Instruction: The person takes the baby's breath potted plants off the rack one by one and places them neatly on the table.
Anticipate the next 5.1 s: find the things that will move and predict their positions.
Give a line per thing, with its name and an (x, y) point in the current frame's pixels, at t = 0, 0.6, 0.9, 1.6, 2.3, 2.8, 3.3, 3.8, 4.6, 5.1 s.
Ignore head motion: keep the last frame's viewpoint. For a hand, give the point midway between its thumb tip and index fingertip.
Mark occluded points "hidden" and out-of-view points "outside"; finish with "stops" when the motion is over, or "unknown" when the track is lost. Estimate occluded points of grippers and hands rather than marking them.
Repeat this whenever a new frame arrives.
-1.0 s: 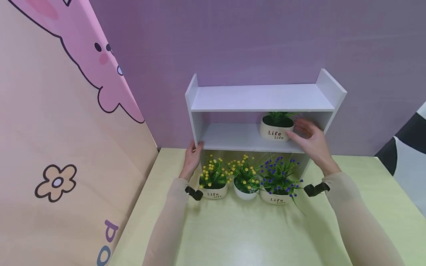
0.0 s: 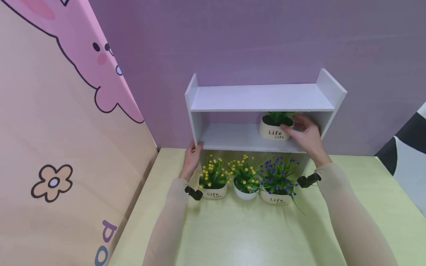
yellow baby's breath in oval cream pot: (277, 128) (277, 128) (277, 127) (277, 129) (277, 131) (278, 132) (278, 134) (280, 137) (284, 140) (288, 142)
right hand: (293, 121) (288, 122) (286, 123) (287, 123) (288, 126) (291, 128) (292, 130) unknown

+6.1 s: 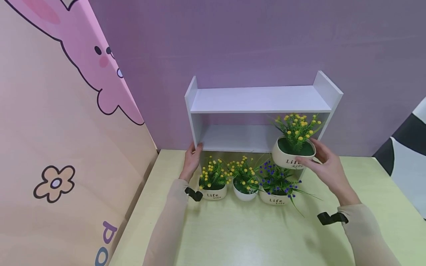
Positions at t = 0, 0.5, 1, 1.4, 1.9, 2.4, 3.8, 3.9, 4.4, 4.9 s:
yellow baby's breath in oval cream pot: (295, 148) (302, 150) (310, 155) (313, 160) (318, 165) (325, 171) (316, 192) stops
right hand: (309, 146) (316, 149) (324, 155) (327, 160) (332, 166) (339, 172) (330, 189) stops

